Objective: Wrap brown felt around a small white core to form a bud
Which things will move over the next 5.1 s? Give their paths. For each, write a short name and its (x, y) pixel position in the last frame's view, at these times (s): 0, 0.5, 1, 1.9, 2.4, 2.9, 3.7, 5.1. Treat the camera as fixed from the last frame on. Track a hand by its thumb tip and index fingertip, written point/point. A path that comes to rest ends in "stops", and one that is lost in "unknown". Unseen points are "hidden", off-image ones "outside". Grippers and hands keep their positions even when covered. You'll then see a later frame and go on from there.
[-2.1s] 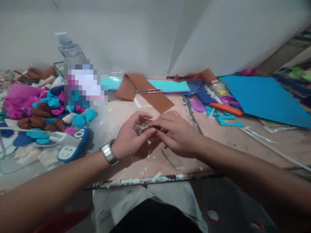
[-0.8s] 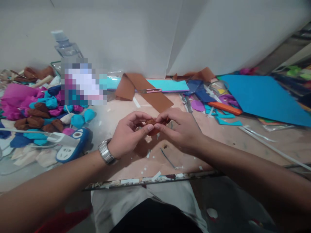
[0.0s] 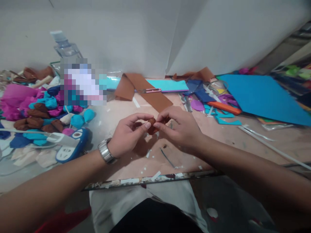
left hand: (153, 124)/(153, 119) (152, 123)/(154, 119) (151, 122)/(152, 120) (158, 136)/(155, 114) (158, 138)/(157, 121) (154, 128)/(152, 116) (150, 122)/(151, 121) (149, 123)/(151, 119)
right hand: (154, 125)/(158, 125) (154, 128)/(156, 126) (154, 127)/(157, 126) (155, 127)/(154, 123) (155, 124)/(156, 119) (152, 129)/(149, 123) (154, 127)/(155, 124) (154, 126)/(156, 127)

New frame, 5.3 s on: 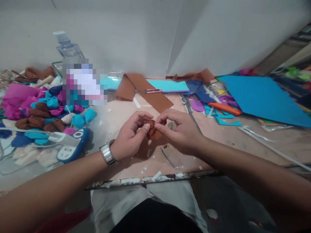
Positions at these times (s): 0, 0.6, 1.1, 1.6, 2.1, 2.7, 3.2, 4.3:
small brown felt bud: (153, 130) (153, 130) (154, 122) (154, 116) (155, 117) (152, 127) (153, 128) (153, 123)
left hand: (151, 125)/(153, 119) (152, 126)/(154, 115) (152, 125)/(150, 113) (149, 118)/(146, 123) (150, 120)/(144, 119) (159, 133)/(156, 123) (159, 134)/(156, 138) (159, 128)/(158, 135)
right hand: (155, 126)/(157, 127) (153, 126)/(154, 120) (156, 125)/(153, 119) (158, 120)/(161, 112) (159, 117)/(161, 113) (153, 127)/(159, 124) (154, 126)/(155, 124) (153, 127)/(153, 125)

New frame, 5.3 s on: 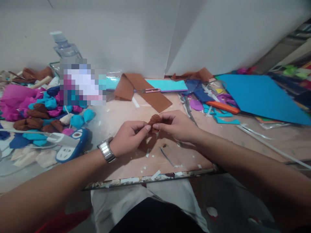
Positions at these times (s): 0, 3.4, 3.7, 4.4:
right hand: (153, 127)/(153, 128) (150, 127)/(150, 128) (151, 123)/(148, 125) (150, 126)/(150, 125)

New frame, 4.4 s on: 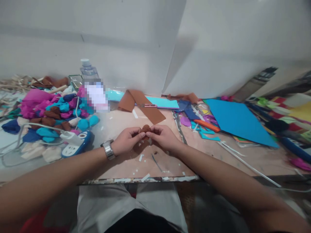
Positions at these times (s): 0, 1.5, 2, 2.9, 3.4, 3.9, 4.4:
small brown felt bud: (146, 130) (144, 128) (144, 129) (149, 131) (145, 137) (146, 139) (146, 140)

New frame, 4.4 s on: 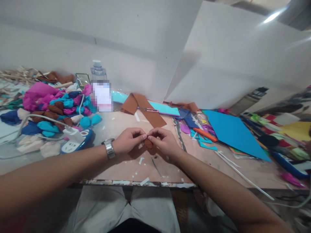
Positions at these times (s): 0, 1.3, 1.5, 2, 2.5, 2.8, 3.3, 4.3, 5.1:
small brown felt bud: (148, 143) (147, 144) (147, 145) (147, 145) (147, 143) (147, 144) (147, 143) (143, 138) (141, 134)
left hand: (149, 135)/(146, 141) (149, 136)/(147, 141) (149, 137)/(147, 142) (149, 137)/(146, 142) (148, 137)/(145, 142) (148, 138)/(146, 142) (148, 139)/(146, 142) (149, 143)/(148, 134) (150, 138)/(148, 134)

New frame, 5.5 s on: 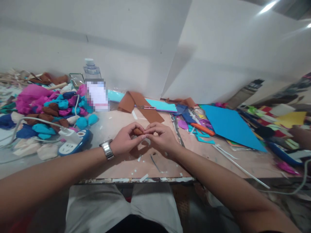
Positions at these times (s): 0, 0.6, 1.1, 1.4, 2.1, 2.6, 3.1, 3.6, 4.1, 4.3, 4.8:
small brown felt bud: (138, 132) (139, 133) (140, 132) (139, 132) (138, 131) (138, 132) (139, 131) (139, 132) (140, 132) (142, 132) (145, 131)

